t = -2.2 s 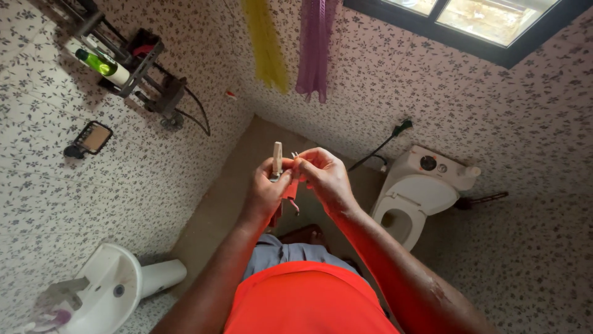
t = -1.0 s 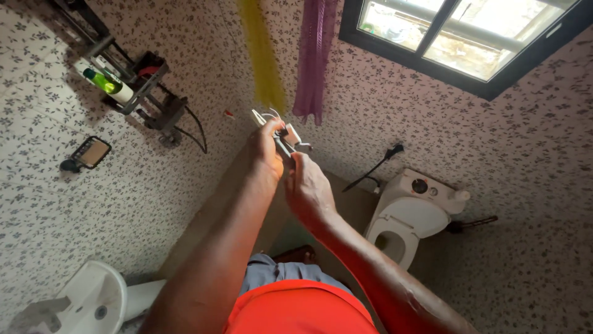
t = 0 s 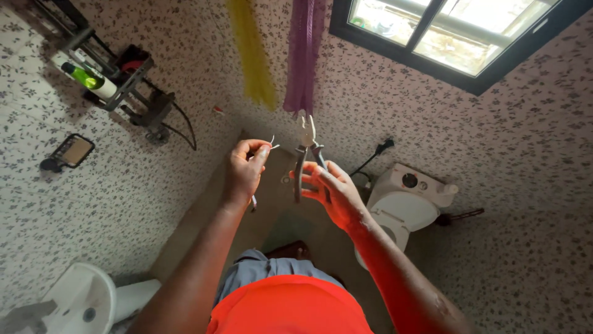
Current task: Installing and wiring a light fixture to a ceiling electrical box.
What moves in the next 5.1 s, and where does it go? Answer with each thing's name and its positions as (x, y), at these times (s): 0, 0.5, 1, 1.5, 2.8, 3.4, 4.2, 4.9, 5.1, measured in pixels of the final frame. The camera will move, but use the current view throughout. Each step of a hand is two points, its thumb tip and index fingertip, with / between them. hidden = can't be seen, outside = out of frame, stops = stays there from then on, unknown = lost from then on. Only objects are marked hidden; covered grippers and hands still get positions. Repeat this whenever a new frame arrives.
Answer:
combination pliers with dark handles: (308, 153) (295, 163) (288, 176) (296, 169) (295, 169) (289, 181) (292, 178) (288, 182) (288, 183)
left hand: (266, 147)/(268, 147) (271, 153)/(271, 154) (274, 152)/(272, 151) (271, 153)/(271, 154) (271, 152)/(274, 153) (275, 154)/(274, 153) (267, 153)/(270, 156) (277, 159)/(278, 161) (276, 158)/(278, 160)
right hand: (318, 167)/(311, 167) (302, 179)/(293, 179) (294, 187)/(290, 192) (304, 183)/(298, 186) (307, 183)/(298, 185) (300, 189)/(298, 195) (300, 189)/(297, 194) (297, 193)/(294, 199) (297, 194)/(294, 200)

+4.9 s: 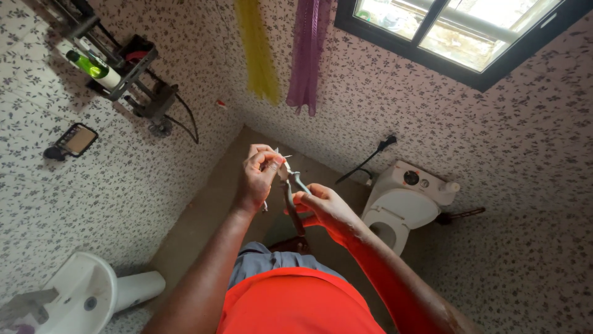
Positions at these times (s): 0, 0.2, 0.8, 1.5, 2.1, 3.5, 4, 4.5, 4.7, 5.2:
combination pliers with dark handles: (290, 182) (290, 182) (308, 154) (316, 146) (302, 162) (294, 158) (295, 160) (340, 145) (399, 142) (307, 151)
short white two-core wire: (268, 178) (266, 178) (267, 174) (278, 167) (270, 168) (278, 153) (280, 153) (267, 169) (262, 173) (257, 167)
left hand: (280, 158)/(281, 160) (279, 157)/(280, 159) (280, 155)/(280, 156) (291, 161)/(291, 160) (278, 148)/(279, 150) (281, 149)/(279, 152) (283, 151)/(280, 153) (278, 149)/(275, 153) (273, 153)/(273, 157) (267, 147)/(269, 149)
right hand: (299, 192)/(296, 199) (300, 194)/(296, 200) (305, 172)/(302, 169) (309, 160)/(309, 164) (304, 181)/(301, 180) (294, 178)/(304, 185) (299, 175)/(305, 183) (328, 151)/(332, 169) (395, 149)/(392, 160) (314, 165)/(314, 174)

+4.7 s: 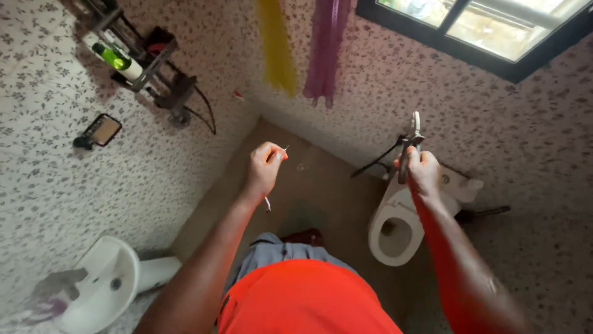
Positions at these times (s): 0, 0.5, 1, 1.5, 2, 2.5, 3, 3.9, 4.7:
combination pliers with dark handles: (412, 142) (316, 153) (301, 155) (296, 157) (298, 161) (410, 136) (359, 149) (356, 145) (352, 74)
short white two-core wire: (271, 174) (265, 169) (268, 167) (274, 167) (280, 157) (267, 176) (268, 171) (272, 151) (255, 135)
left hand: (281, 154)/(282, 159) (275, 148)/(277, 151) (277, 142)/(279, 146) (284, 149)/(281, 151) (284, 152)/(279, 153) (273, 156)/(275, 159) (274, 144)/(281, 145) (287, 123)/(292, 122) (261, 80)/(276, 76)
right hand: (408, 149)/(405, 161) (323, 167)/(323, 176) (303, 170)/(305, 182) (299, 175)/(303, 168) (298, 181)/(306, 175) (403, 139)/(397, 147) (357, 166)/(359, 165) (341, 160)/(339, 146) (312, 99)/(315, 91)

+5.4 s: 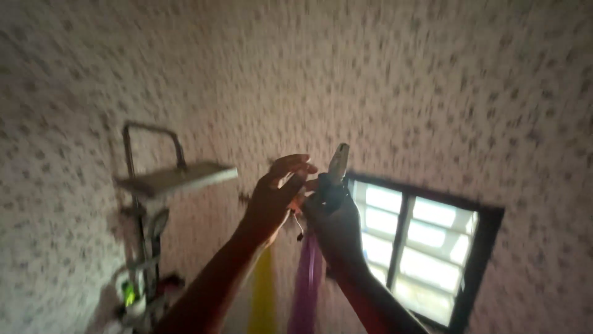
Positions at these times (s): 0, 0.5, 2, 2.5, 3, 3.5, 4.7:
combination pliers with dark handles: (333, 182) (345, 98) (417, 72) (416, 71) (417, 76) (420, 82) (424, 77)
short white two-core wire: (296, 215) (311, 143) outside outside outside outside outside
left hand: (303, 172)/(307, 159) (326, 85)/(334, 84) outside outside outside outside outside
right hand: (300, 193)/(309, 186) (312, 107)/(321, 106) (389, 78)/(381, 79) (389, 75)/(382, 75) (387, 83)/(382, 84) (392, 89)/(386, 90) (396, 83)/(390, 85)

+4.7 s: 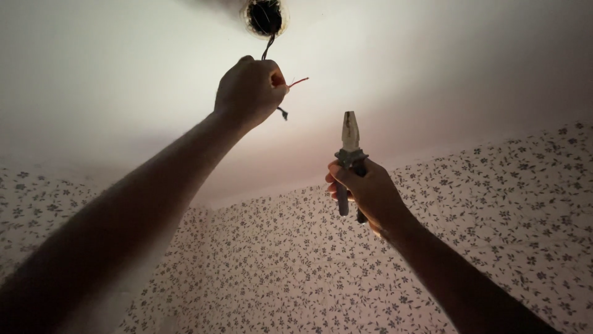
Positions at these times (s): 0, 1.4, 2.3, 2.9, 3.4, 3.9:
combination pliers with dark handles: (350, 158) (292, 105) (313, 101) (344, 124) (331, 155) (325, 178)
short white two-core wire: (289, 83) (232, 118) (231, 122) (233, 134) (247, 133) (243, 133)
twisted red and black wires: (280, 85) (277, 82) (273, 81) (266, 89) (262, 76) (257, 72)
left hand: (283, 89)/(278, 89) (277, 82)/(275, 81) (271, 77)/(270, 78) (268, 82)/(264, 83) (271, 73)/(266, 74) (260, 67)/(255, 68)
right hand: (332, 168)/(332, 171) (276, 108)/(270, 114) (298, 111)/(304, 107) (320, 134)/(321, 139) (311, 164)/(311, 166) (308, 185)/(308, 196)

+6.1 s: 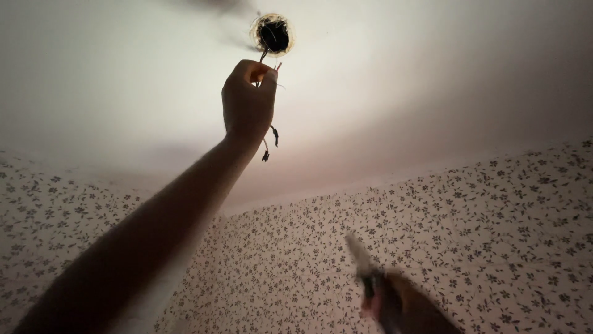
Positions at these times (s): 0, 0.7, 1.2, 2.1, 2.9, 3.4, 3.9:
combination pliers with dark handles: (372, 276) (322, 78) (315, 77) (318, 74) (331, 78) (333, 80) (334, 81)
short white two-core wire: (265, 141) (272, 153) (274, 154) (271, 158) (270, 159) stops
twisted red and black wires: (270, 79) (267, 85) (269, 85) (272, 85) (282, 84) stops
left hand: (272, 72)/(266, 74) (272, 84)/(268, 85) (275, 85)/(271, 88) (279, 87)/(276, 88) (289, 84)/(286, 86) (292, 86)/(289, 86) (294, 88)/(290, 88)
right hand: (385, 305)/(379, 309) (337, 90)/(346, 84) (331, 87)/(339, 80) (336, 88)/(343, 75) (348, 89)/(360, 78) (351, 97)/(359, 82) (354, 98)/(358, 83)

